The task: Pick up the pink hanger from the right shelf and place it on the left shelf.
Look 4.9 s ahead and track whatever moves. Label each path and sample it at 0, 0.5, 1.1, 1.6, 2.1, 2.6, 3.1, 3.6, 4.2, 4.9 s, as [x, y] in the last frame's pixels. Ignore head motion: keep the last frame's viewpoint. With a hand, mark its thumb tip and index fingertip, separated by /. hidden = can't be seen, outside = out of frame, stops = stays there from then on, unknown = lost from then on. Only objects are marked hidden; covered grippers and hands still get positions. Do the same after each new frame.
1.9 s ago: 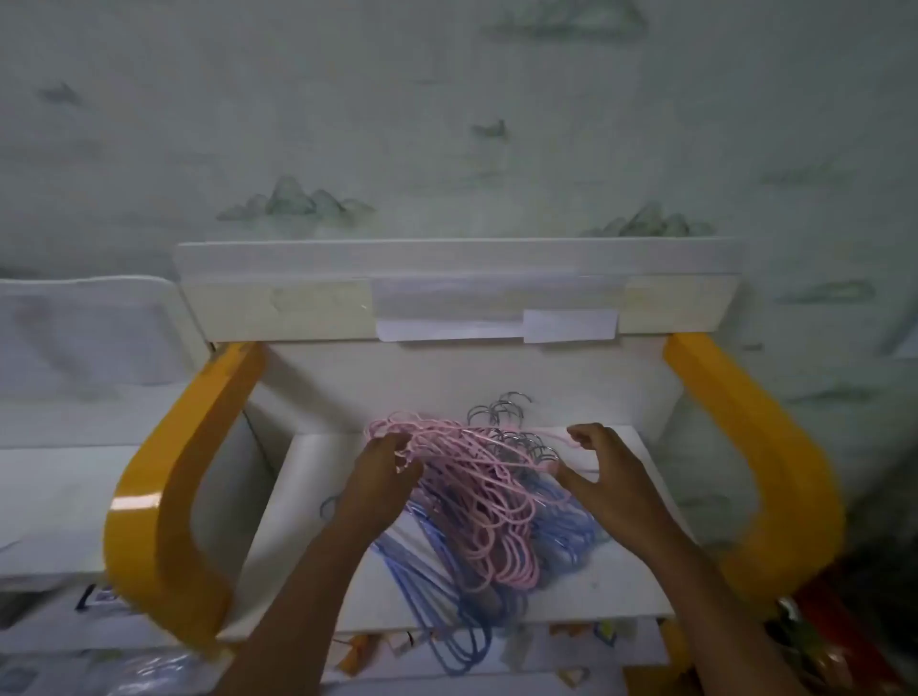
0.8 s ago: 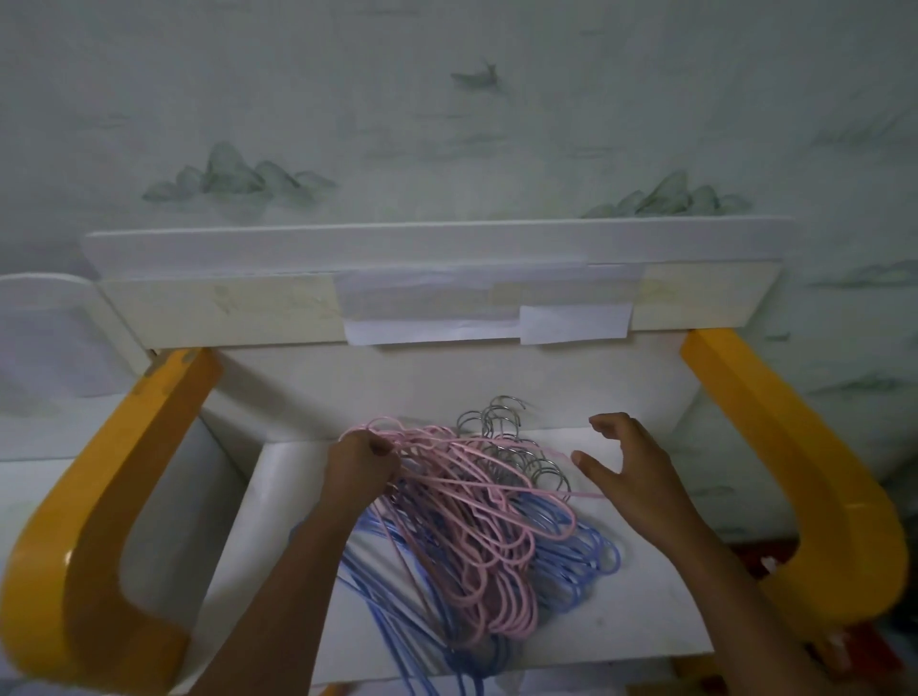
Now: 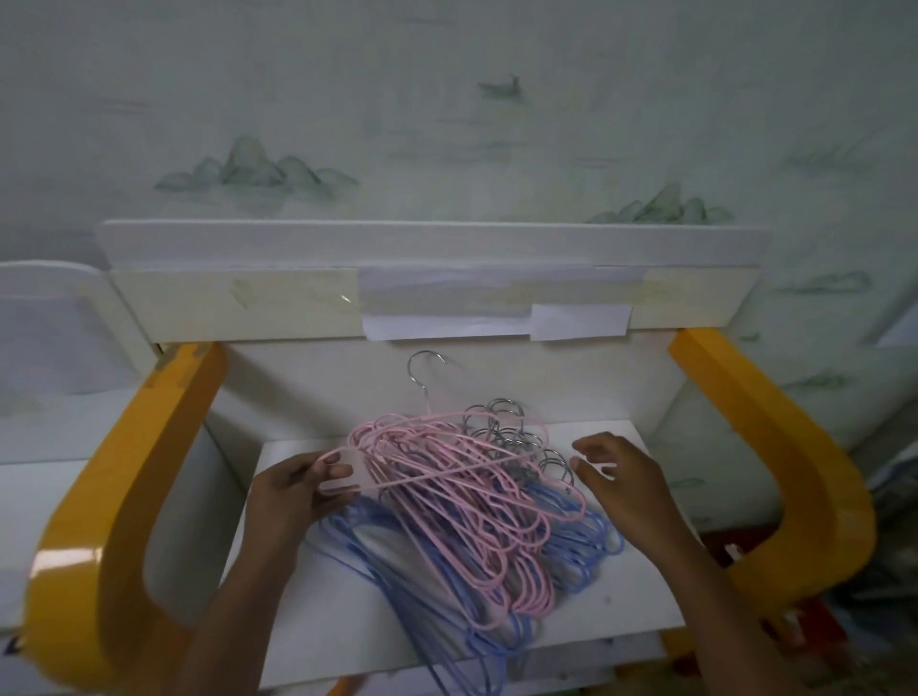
pink hanger: [429, 448] [401, 450] [404, 439] [400, 462] [254, 621] outside outside outside outside outside
pink hanger: hidden [466, 468] [479, 469] [497, 516] [388, 622] outside outside outside outside outside
left hand: [325, 466]/[337, 462] [282, 485]/[297, 474] [275, 476]/[291, 464] [228, 537]/[254, 513] outside unknown
right hand: [573, 465]/[576, 452] [573, 497]/[568, 499] [587, 466]/[583, 472] [633, 511]/[624, 513] [573, 605]/[560, 602] outside outside outside outside outside

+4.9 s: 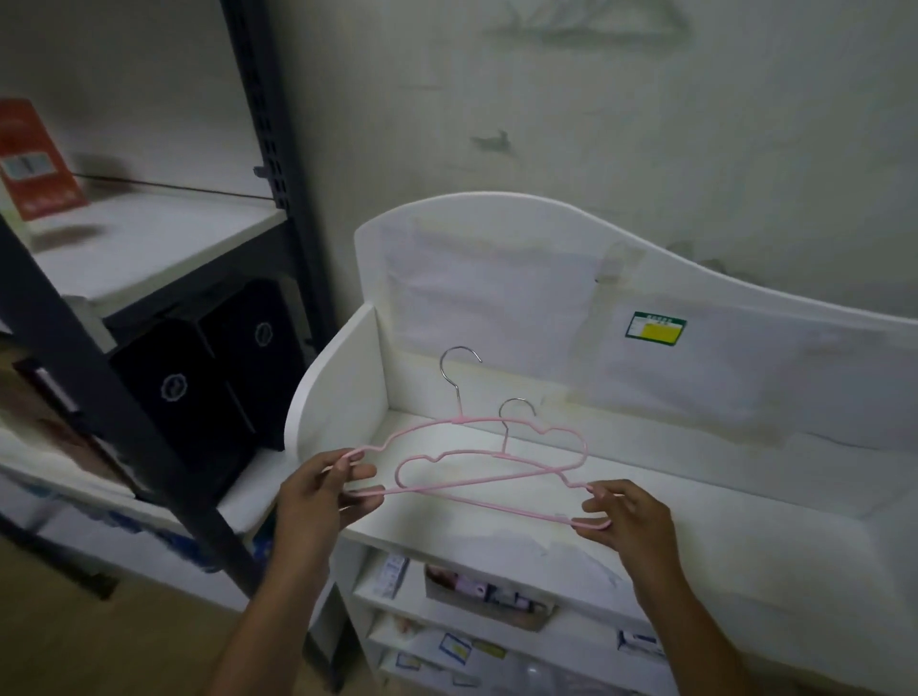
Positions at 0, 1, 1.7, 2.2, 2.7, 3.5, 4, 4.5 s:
pink hanger: [463, 451] [475, 485] [482, 503] [479, 502] [479, 502] hidden hidden hidden
pink hanger: [499, 484] [473, 504] [473, 504] [473, 504] [473, 504] hidden hidden hidden
left hand: [343, 463]/[361, 458] [377, 467]/[392, 469] [387, 479]/[398, 471] [469, 513]/[481, 490] [702, 649]/[705, 610] outside outside outside
right hand: [596, 492]/[590, 494] [605, 500]/[594, 506] [579, 502]/[590, 482] [628, 563]/[636, 538] outside unknown

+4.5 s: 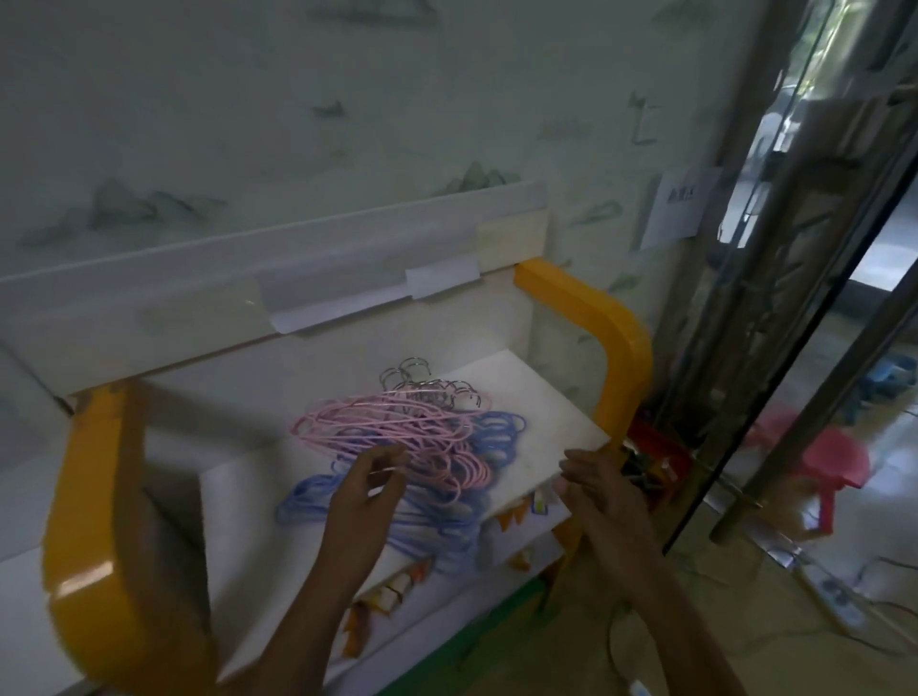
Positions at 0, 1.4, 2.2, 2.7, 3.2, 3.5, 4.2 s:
pink hanger: hidden [395, 428] [378, 417] [371, 419] [350, 415] [344, 412] [332, 411]
left hand: [401, 477]/[405, 454] [320, 408]/[314, 416] [293, 429]/[304, 423] [270, 444]/[280, 433] [246, 450]/[255, 438] [240, 449]/[248, 435] [213, 462]/[225, 443]
right hand: [559, 482]/[564, 455] [465, 390]/[473, 378] [475, 390]/[477, 376] [471, 403]/[472, 387] [465, 417]/[464, 411] [462, 414]/[463, 420] [475, 391]/[469, 396]

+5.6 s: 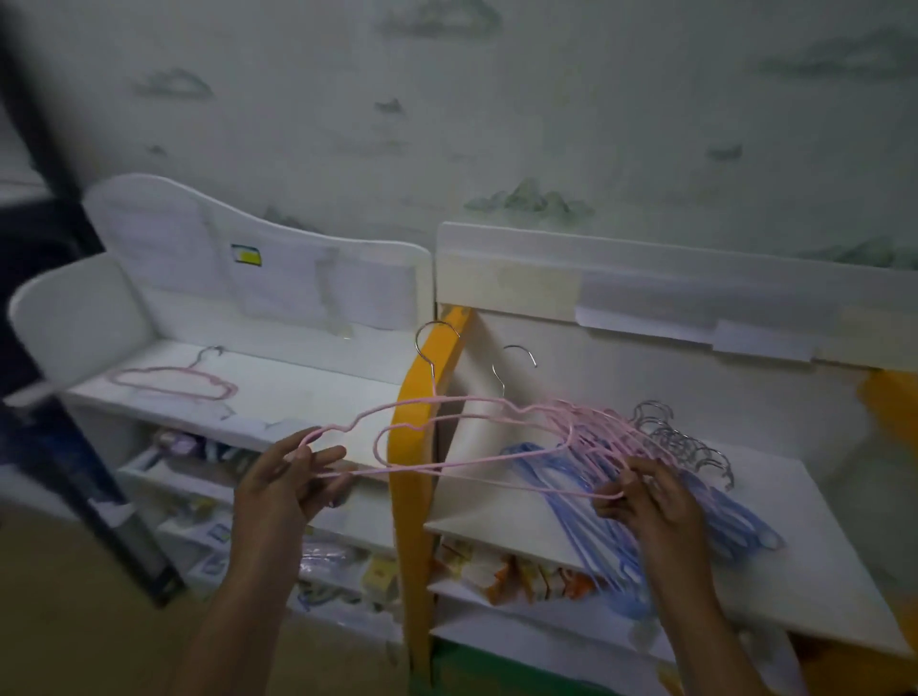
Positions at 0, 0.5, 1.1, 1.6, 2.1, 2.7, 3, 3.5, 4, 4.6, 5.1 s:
pink hanger: [436, 433] [165, 433] [36, 414] [53, 339] [92, 324] [105, 338] [116, 341] [151, 362] [171, 374] stops
pink hanger: [499, 452] [228, 432] [114, 398] [129, 332] [139, 322] [141, 360] [154, 368] [158, 367] [161, 368] [167, 376] [169, 376]
left hand: [308, 452]/[322, 435] [6, 477]/[35, 458] outside outside outside/[11, 331] [31, 342]/[44, 335] [50, 343]/[61, 336] [97, 357]/[105, 353] [111, 365]/[120, 368] [114, 372]/[129, 367] [119, 371]/[131, 368]
right hand: [629, 472]/[619, 469] [354, 440]/[345, 435] [220, 398]/[212, 395] [213, 330]/[207, 329] [214, 331]/[211, 331] [217, 372]/[215, 370] [226, 381]/[234, 379] [241, 381]/[239, 383] [227, 380]/[235, 379] [228, 390]/[224, 384] [222, 382]/[222, 381]

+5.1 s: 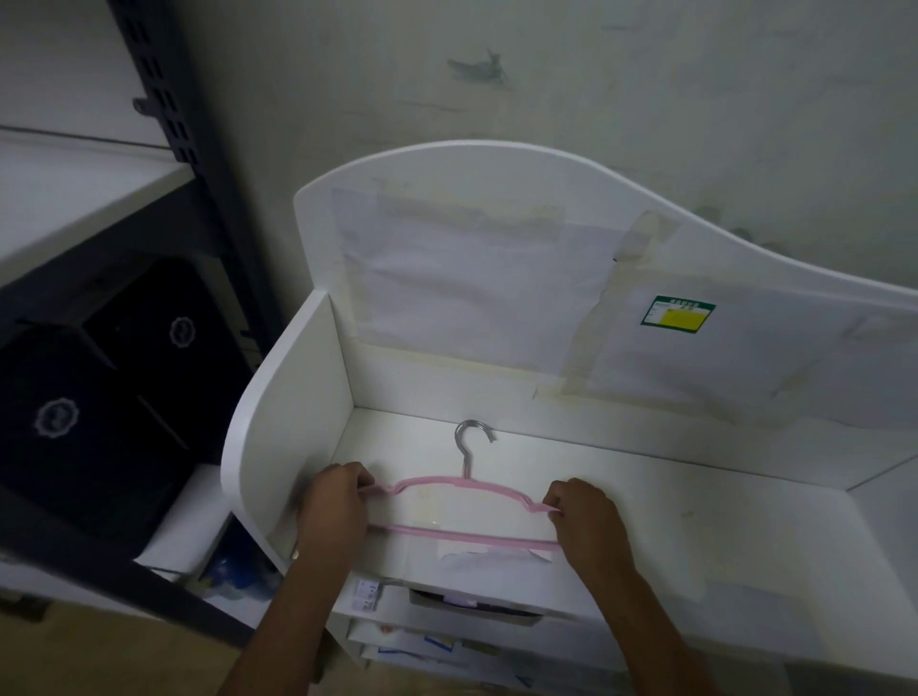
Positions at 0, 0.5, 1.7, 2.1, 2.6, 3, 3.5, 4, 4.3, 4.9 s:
left hand: [352, 496]/[371, 490] [347, 495]/[369, 487] outside outside outside outside outside outside outside outside
right hand: [553, 511]/[550, 509] [555, 517]/[549, 517] outside outside unknown

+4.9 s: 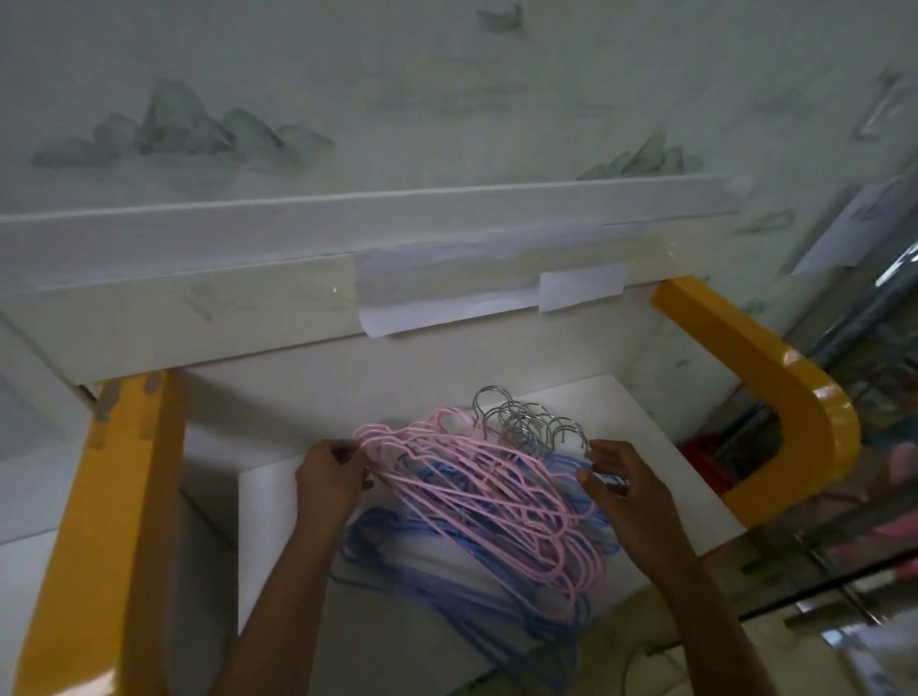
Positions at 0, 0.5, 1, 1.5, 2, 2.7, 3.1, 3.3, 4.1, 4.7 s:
pink hanger: [466, 481] [455, 477] [444, 473] [433, 482] [430, 474] [427, 445] [433, 456] [441, 486] outside hidden
pale pink hanger: hidden hidden hidden hidden hidden [456, 482] [475, 489] [489, 516] outside outside
left hand: [363, 452]/[361, 453] [353, 461]/[366, 455] [323, 489]/[329, 473] [298, 502]/[309, 487] [319, 508]/[325, 491] [286, 483]/[294, 460] [276, 500]/[283, 474] [269, 548]/[276, 518] unknown
right hand: [580, 475]/[590, 449] [583, 481]/[589, 454] [598, 498]/[601, 471] [592, 502]/[593, 480] [589, 502]/[592, 482] [575, 488]/[571, 487] [596, 494]/[595, 485] [624, 513]/[620, 503] outside outside

